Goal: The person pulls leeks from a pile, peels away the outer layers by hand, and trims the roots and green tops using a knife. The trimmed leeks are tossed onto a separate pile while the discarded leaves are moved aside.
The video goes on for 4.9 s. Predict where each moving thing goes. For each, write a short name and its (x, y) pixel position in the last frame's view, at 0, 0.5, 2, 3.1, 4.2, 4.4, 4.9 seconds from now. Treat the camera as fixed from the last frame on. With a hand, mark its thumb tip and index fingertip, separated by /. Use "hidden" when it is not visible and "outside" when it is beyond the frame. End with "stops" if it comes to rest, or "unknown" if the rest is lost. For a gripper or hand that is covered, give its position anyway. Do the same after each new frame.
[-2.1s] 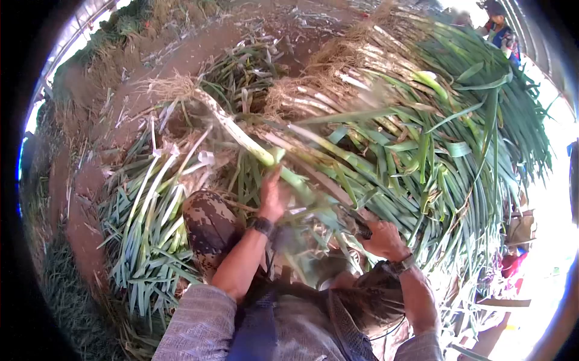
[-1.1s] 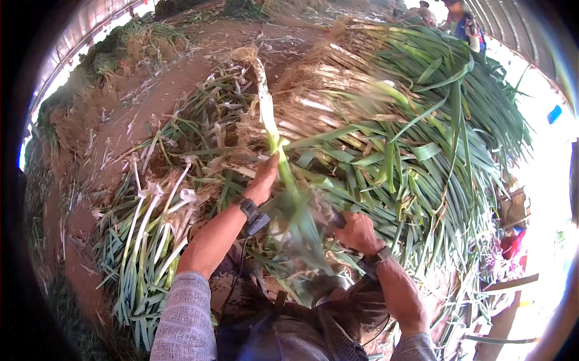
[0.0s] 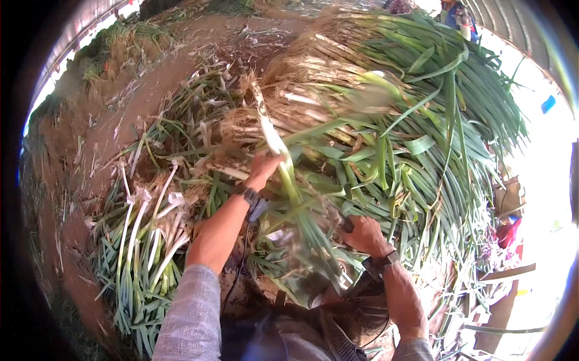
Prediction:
black-handled metal trimming tool: (333, 214) (321, 195) (317, 203) (305, 183) (302, 200) (298, 200) (291, 200)
leek with long curved white stem: (287, 171) (280, 172) (273, 204) (273, 200) (261, 198) (261, 201) (260, 207)
left hand: (284, 153)/(282, 155) (274, 149)/(274, 145) (256, 139)/(256, 143) (246, 130)/(260, 136) (226, 104)/(245, 112) (221, 113)/(236, 118) (231, 134)/(240, 142)
right hand: (340, 229)/(347, 224) (327, 213)/(334, 212) (324, 216)/(333, 212) (312, 196)/(321, 194) (309, 212)/(320, 206) (305, 213)/(315, 205) (296, 213)/(306, 206)

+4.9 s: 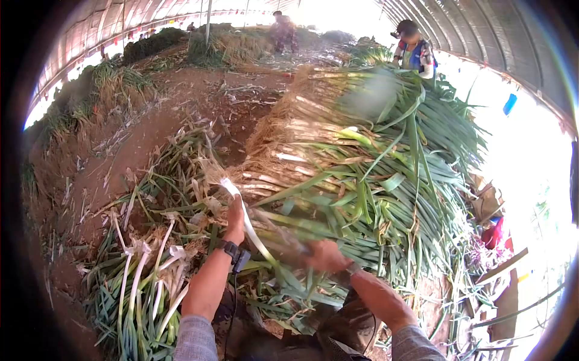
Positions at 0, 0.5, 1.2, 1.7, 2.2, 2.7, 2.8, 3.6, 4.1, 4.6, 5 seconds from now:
black-handled metal trimming tool: (294, 243) (319, 250) (304, 249) (326, 248) (327, 242) (301, 222) (291, 219) (338, 251) (346, 244) (318, 255) (325, 251)
leek with long curved white stem: (265, 253) (214, 244) (89, 293) hidden hidden hidden hidden hidden hidden hidden hidden
thick leek with broad leaves: hidden (263, 241) (263, 241) (276, 242) (281, 229) (274, 226) (271, 226) (281, 234) (223, 201) (281, 239) (292, 240)
left hand: (234, 191)/(241, 198) (165, 176)/(156, 160) (115, 237)/(111, 220) (230, 215)/(227, 218) (239, 196)/(239, 196) (233, 197)/(246, 193) (232, 197)/(247, 194) (274, 219)/(272, 220) (167, 162)/(188, 155) (257, 201)/(266, 203) (281, 216)/(283, 221)
right hand: (300, 253)/(307, 246) (330, 259)/(337, 250) (318, 256)/(326, 248) (332, 255)/(342, 253) (333, 251)/(339, 246) (310, 232)/(318, 225) (294, 227)/(304, 219) (344, 261)/(353, 255) (352, 258)/(355, 256) (327, 266)/(333, 255) (332, 258)/(339, 252)

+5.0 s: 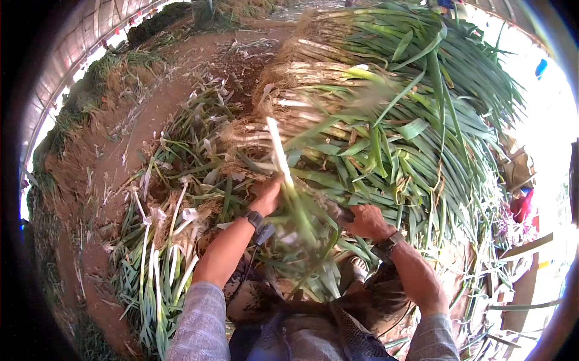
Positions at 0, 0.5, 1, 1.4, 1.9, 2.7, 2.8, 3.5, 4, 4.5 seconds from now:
black-handled metal trimming tool: (333, 208) (326, 190) (325, 182) (326, 178) (326, 211) (349, 215) (345, 226) (348, 214) (318, 209) (298, 202)
thick leek with broad leaves: (293, 196) (301, 197) (305, 196) (296, 204) (281, 212) (151, 242) (144, 282) hidden hidden hidden
leek with straight white stem: hidden hidden hidden hidden hidden (305, 193) (305, 193) (304, 193) (288, 192) (283, 197)
left hand: (284, 169)/(289, 174) (291, 172)/(284, 171) (303, 170)/(302, 171) (292, 179)/(291, 184) (265, 175)/(266, 174) (171, 172)/(169, 163) (217, 174)/(220, 180) (290, 180)/(293, 182) (285, 191)/(292, 188) (297, 202)/(301, 194)
right hand: (340, 218)/(349, 210) (331, 204)/(344, 202) (332, 198)/(342, 194) (330, 199)/(340, 195) (333, 222)/(343, 215) (356, 225)/(367, 218) (353, 233)/(363, 226) (353, 223)/(359, 217) (329, 219)/(336, 206) (307, 215)/(317, 203)

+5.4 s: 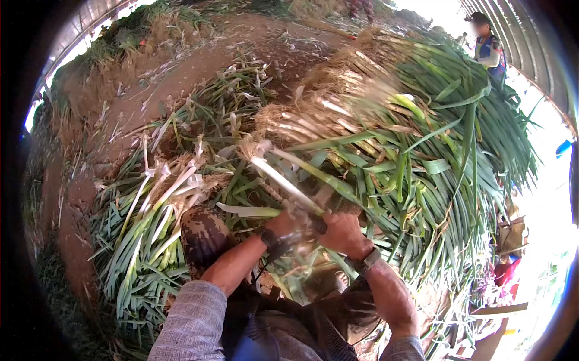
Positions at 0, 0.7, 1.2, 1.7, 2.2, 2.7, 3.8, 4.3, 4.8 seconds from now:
black-handled metal trimming tool: (303, 215) (349, 226) (357, 219) (352, 223) (365, 223) (355, 236) (350, 210) (353, 204) (331, 174)
leek with straight white stem: (309, 205) (205, 142) (128, 172) hidden hidden hidden hidden hidden hidden
slender leek with green top: (330, 180) (330, 180) (330, 180) (330, 180) (335, 174) (320, 190) (331, 183) (320, 176) (303, 173)
left hand: (305, 210)/(310, 209) (175, 108)/(182, 113) (148, 127)/(145, 122) (305, 174)/(306, 175) (314, 162)/(315, 166) (304, 177)/(305, 178) (304, 170)/(312, 166) (305, 161)/(317, 157) (284, 143)/(299, 142)
right hand: (317, 228)/(324, 217) (349, 241)/(355, 233) (360, 233)/(366, 219) (354, 236)/(362, 231) (366, 234)/(371, 232) (363, 244)/(367, 238) (356, 216)/(364, 217) (356, 219)/(366, 210) (339, 191)/(345, 174)

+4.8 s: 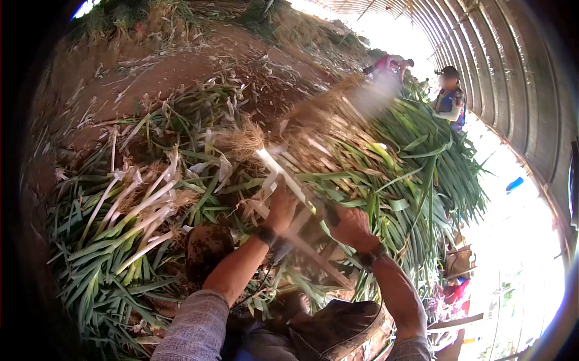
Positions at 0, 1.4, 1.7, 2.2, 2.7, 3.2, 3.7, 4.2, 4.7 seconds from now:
black-handled metal trimming tool: (321, 207) (313, 219) (334, 230) (358, 266) (376, 252) (373, 250) (381, 256) stops
slender leek with green top: (308, 205) (290, 197) (307, 208) (311, 225) (175, 100) (122, 217) hidden hidden hidden
bunch of unpeeled leeks: hidden hidden hidden (339, 197) (339, 197) (339, 197) (348, 184) (349, 189) (342, 187)
left hand: (281, 174)/(292, 175) (274, 174)/(290, 191) (270, 169)/(286, 183) (314, 211)/(315, 215) (145, 47)/(151, 50) (158, 144)/(153, 142) (355, 173)/(355, 162) (351, 188)/(346, 180) (354, 188)/(346, 183)
right hand: (328, 221)/(332, 207) (324, 232)/(331, 217) (338, 248)/(348, 242) (359, 276)/(367, 276) (373, 269)/(376, 273) (367, 268)/(366, 270) (380, 270)/(384, 275) (380, 276)/(383, 277) (379, 272)/(381, 272)

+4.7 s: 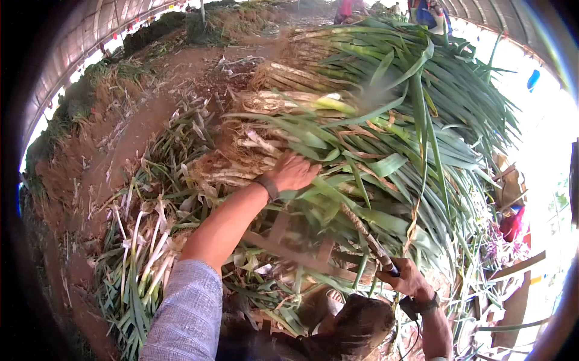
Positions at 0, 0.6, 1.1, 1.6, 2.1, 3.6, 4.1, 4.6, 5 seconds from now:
black-handled metal trimming tool: (376, 248) (371, 268) (365, 252) (368, 236) (372, 226) (361, 268) (344, 275) (311, 268) (302, 259)
bunch of unpeeled leeks: (303, 173) (305, 228) (301, 222) (308, 213) (307, 209) (296, 220) stops
leek with dirty brown skin: hidden hidden hidden (318, 250) (318, 250) (318, 250) (258, 246) (268, 228) (266, 232)
left hand: (318, 168)/(309, 165) (308, 227)/(299, 206) (289, 229)/(288, 207) (298, 199)/(291, 187) (300, 189)/(292, 172) (287, 281)/(291, 284) (237, 233)/(229, 220) (247, 195)/(252, 199) (231, 197)/(252, 200)
right hand: (379, 274)/(386, 269) (375, 292)/(385, 286) (371, 272)/(384, 268) (371, 256)/(381, 249) (377, 244)/(388, 241) (363, 276)/(373, 272) (347, 286)/(358, 278) (316, 273)/(316, 260) (309, 269)/(315, 256)

